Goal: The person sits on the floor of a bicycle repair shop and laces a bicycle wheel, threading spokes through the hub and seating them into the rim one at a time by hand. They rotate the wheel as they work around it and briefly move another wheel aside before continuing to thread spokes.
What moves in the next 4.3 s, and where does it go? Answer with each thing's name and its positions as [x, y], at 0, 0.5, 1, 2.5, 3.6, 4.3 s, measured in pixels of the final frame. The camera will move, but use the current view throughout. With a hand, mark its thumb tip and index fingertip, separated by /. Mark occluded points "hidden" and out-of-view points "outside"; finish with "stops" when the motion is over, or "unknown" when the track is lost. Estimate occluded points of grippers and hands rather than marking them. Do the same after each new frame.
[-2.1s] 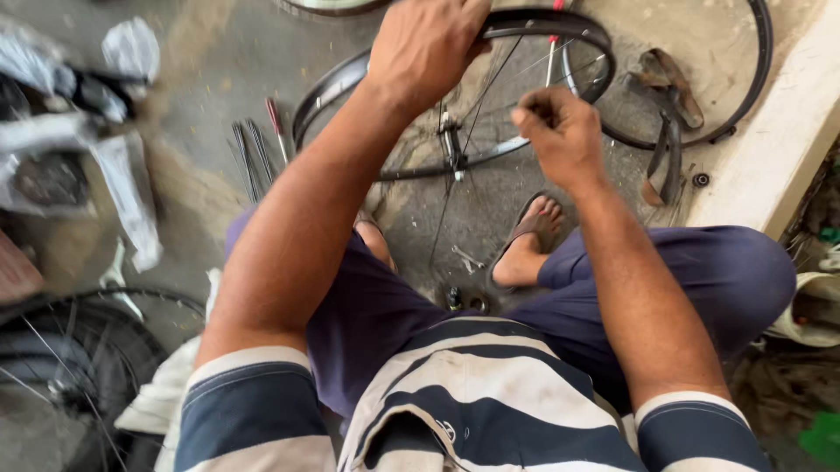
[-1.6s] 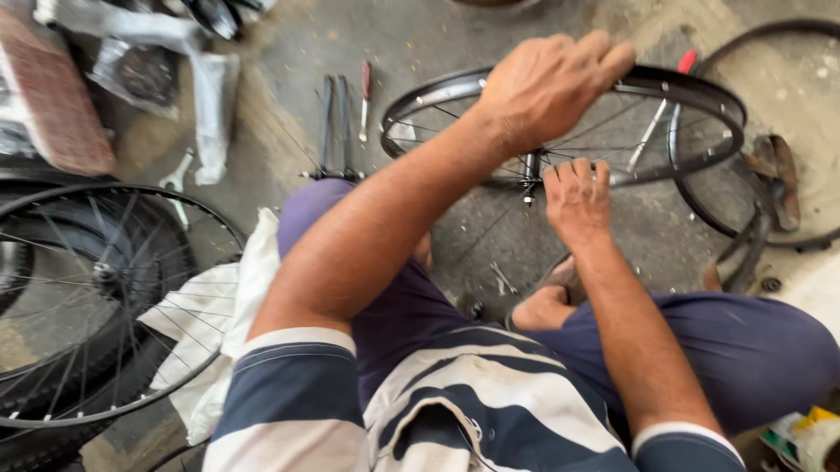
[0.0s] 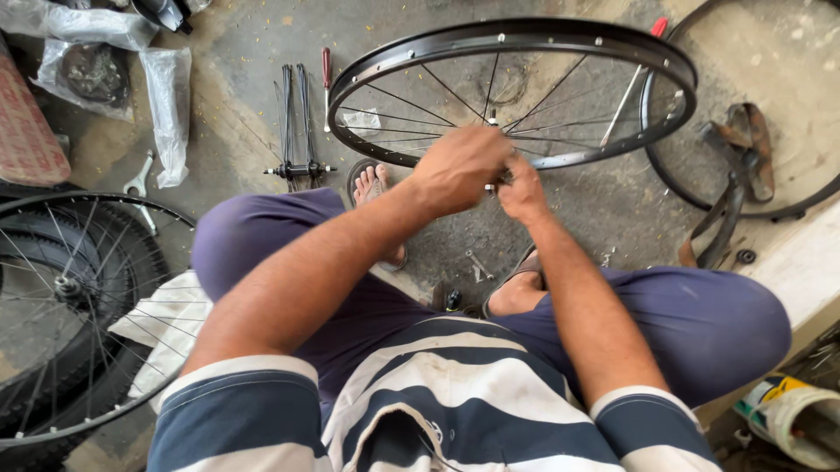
left hand: [489, 174]/[498, 154] [483, 171]/[481, 161] [494, 155]/[493, 137] [492, 107]/[494, 101] [497, 171]/[491, 166] [486, 171]/[478, 155]
right hand: [487, 176]/[493, 159] [497, 176]/[496, 161] [507, 178]/[512, 171] [500, 206]/[505, 212] [503, 156]/[510, 151] [488, 158]/[490, 148]

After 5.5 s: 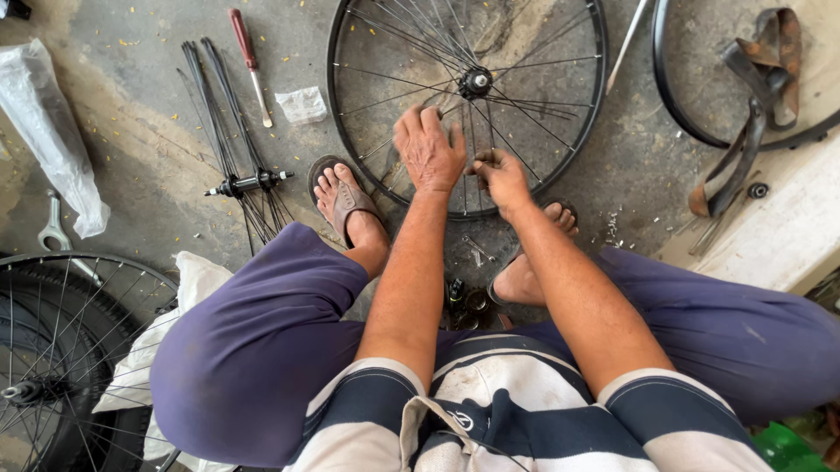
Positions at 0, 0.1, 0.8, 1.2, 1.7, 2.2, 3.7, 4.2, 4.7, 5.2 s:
black partly laced bicycle wheel: [472, 83] [472, 82] [463, 114] [465, 125] [465, 123] [465, 123] [471, 83] [471, 79] [471, 78] [487, 77]
left hand: [458, 126]/[443, 119] [474, 132]/[458, 137] [486, 155]/[472, 151] [483, 157]/[471, 155] [483, 157]/[468, 157] [487, 157]/[476, 156] [497, 150]/[483, 150] [481, 137]/[470, 123] [463, 85]/[469, 67] [483, 66]/[482, 61]
right hand: [474, 158]/[472, 156] [479, 164]/[471, 165] [531, 185]/[539, 185] [536, 190]/[546, 189] [540, 191]/[549, 191] [546, 192]/[554, 193] [540, 158]/[552, 153] [481, 117]/[493, 105] [496, 80]/[490, 59] [506, 99]/[510, 90]

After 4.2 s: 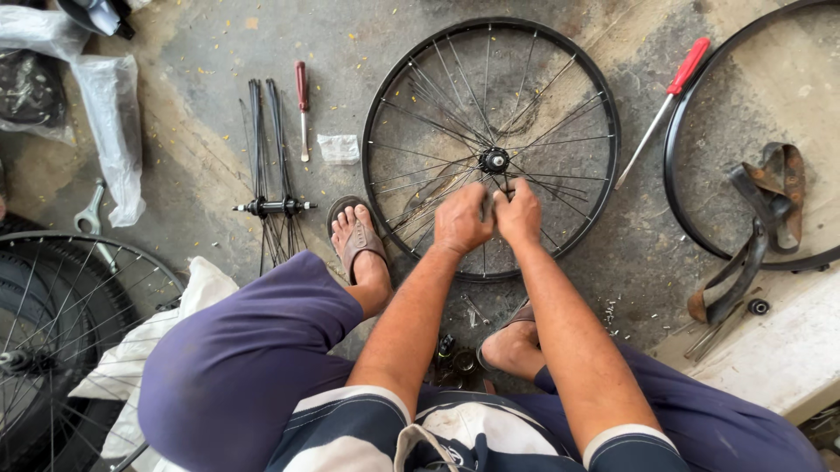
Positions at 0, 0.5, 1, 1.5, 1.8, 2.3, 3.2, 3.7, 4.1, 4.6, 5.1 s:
black partly laced bicycle wheel: [492, 157] [492, 157] [506, 159] [502, 142] [483, 146] stops
left hand: [492, 210]/[484, 196] [484, 161]/[492, 147] [503, 150]/[503, 146] [494, 131]/[503, 126] [475, 133]/[482, 129] [477, 141]/[489, 138] [486, 191]/[470, 179] [474, 198]/[464, 178] [473, 191]/[465, 185] [473, 191]/[466, 175] [465, 193]/[465, 195]
right hand: [496, 192]/[509, 183] [514, 163]/[511, 145] [521, 181]/[526, 174] [503, 193]/[519, 192] [489, 214]/[491, 219] [469, 229]/[467, 236] [491, 202]/[491, 205] [489, 200]/[495, 194] [513, 190]/[519, 186] [477, 204]/[483, 191] [502, 218]/[514, 197]

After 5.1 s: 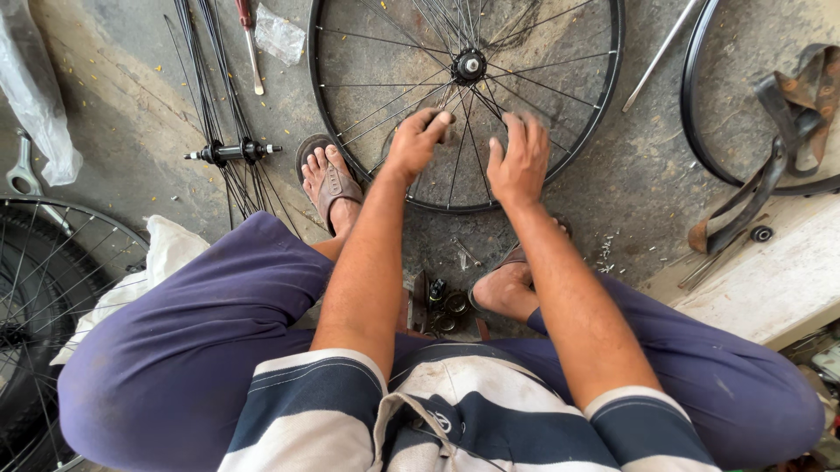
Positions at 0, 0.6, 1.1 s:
black partly laced bicycle wheel: [467, 66] [464, 101] [461, 110]
left hand: [451, 118]/[452, 120] [443, 134]/[437, 127] [447, 151]/[436, 149]
right hand: [494, 146]/[508, 121] [528, 182]/[533, 190] [532, 179]/[538, 185]

